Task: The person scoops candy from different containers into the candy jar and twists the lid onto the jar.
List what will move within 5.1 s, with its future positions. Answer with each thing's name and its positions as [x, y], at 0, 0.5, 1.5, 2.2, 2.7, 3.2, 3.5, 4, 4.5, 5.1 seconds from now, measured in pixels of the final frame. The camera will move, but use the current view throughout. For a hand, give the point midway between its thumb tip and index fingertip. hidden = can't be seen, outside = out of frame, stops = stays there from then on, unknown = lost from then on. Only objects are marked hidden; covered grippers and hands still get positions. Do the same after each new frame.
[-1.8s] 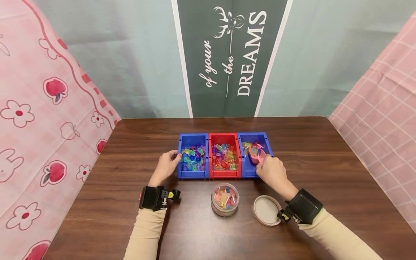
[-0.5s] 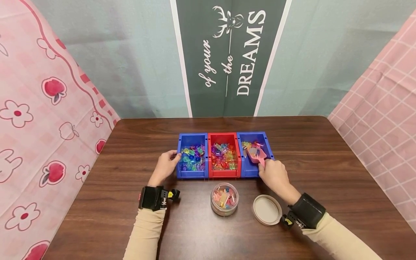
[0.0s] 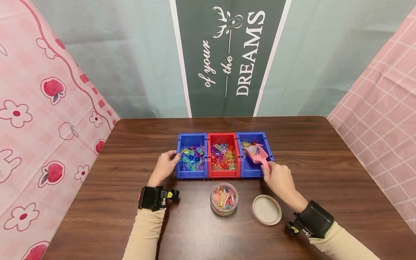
pink plastic scoop: [259, 155] [259, 156] [260, 159] [255, 170] [252, 181] [248, 192] [245, 192] [247, 190] [249, 188] [253, 182]
right hand: [271, 168] [272, 169] [278, 170] [276, 180] [273, 188] [269, 195] [264, 195] [267, 195] [270, 193] [275, 188]

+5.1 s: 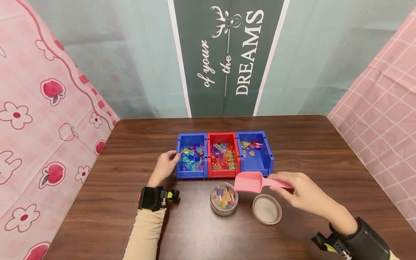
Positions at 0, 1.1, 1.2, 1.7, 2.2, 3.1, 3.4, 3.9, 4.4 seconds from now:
pink plastic scoop: [253, 182] [263, 163] [263, 162] [262, 160] [259, 157] [254, 157] [253, 154] stops
right hand: [274, 187] [281, 168] [281, 166] [276, 161] [274, 160] [267, 165] [265, 165] [263, 168] [262, 165]

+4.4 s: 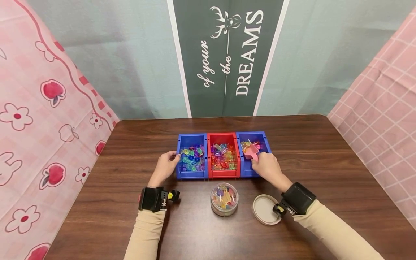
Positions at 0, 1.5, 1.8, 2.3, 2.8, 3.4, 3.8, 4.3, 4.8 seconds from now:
pink plastic scoop: [252, 152] [256, 153] [257, 153] [258, 154] [259, 153] [257, 160] [254, 167] [247, 184] [244, 191]
right hand: [263, 165] [268, 168] [270, 167] [271, 168] [272, 168] [273, 174] [271, 181] [267, 193] [263, 198]

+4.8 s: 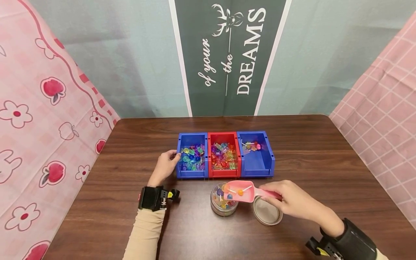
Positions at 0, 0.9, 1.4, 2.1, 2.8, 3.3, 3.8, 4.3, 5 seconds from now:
pink plastic scoop: [244, 191] [244, 191] [247, 188] [247, 187] [257, 174] [263, 163] [259, 161] [258, 161] [256, 157]
right hand: [264, 198] [260, 197] [268, 194] [268, 194] [277, 181] [280, 170] [276, 166] [273, 167] [269, 164]

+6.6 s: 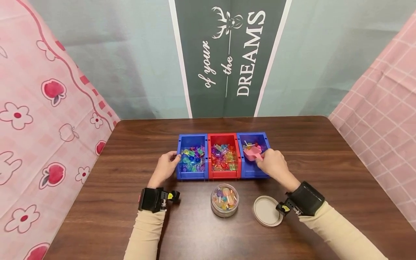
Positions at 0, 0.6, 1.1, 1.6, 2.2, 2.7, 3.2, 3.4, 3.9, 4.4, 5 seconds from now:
right hand: [265, 164] [266, 164] [263, 163] [259, 165] [257, 165] [259, 165] [262, 166] [263, 166] [261, 164] stops

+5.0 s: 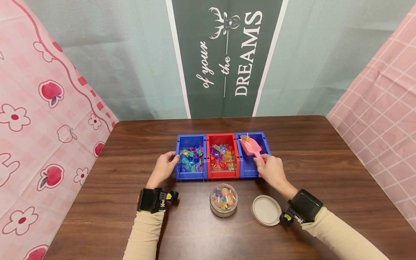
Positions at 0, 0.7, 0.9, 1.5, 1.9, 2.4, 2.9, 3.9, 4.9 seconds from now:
pink plastic scoop: [252, 147] [253, 148] [255, 148] [257, 151] [258, 154] [256, 161] [247, 181] [242, 193] [247, 191]
right hand: [261, 161] [263, 161] [266, 162] [268, 166] [270, 169] [271, 178] [268, 193] [257, 196] [266, 198]

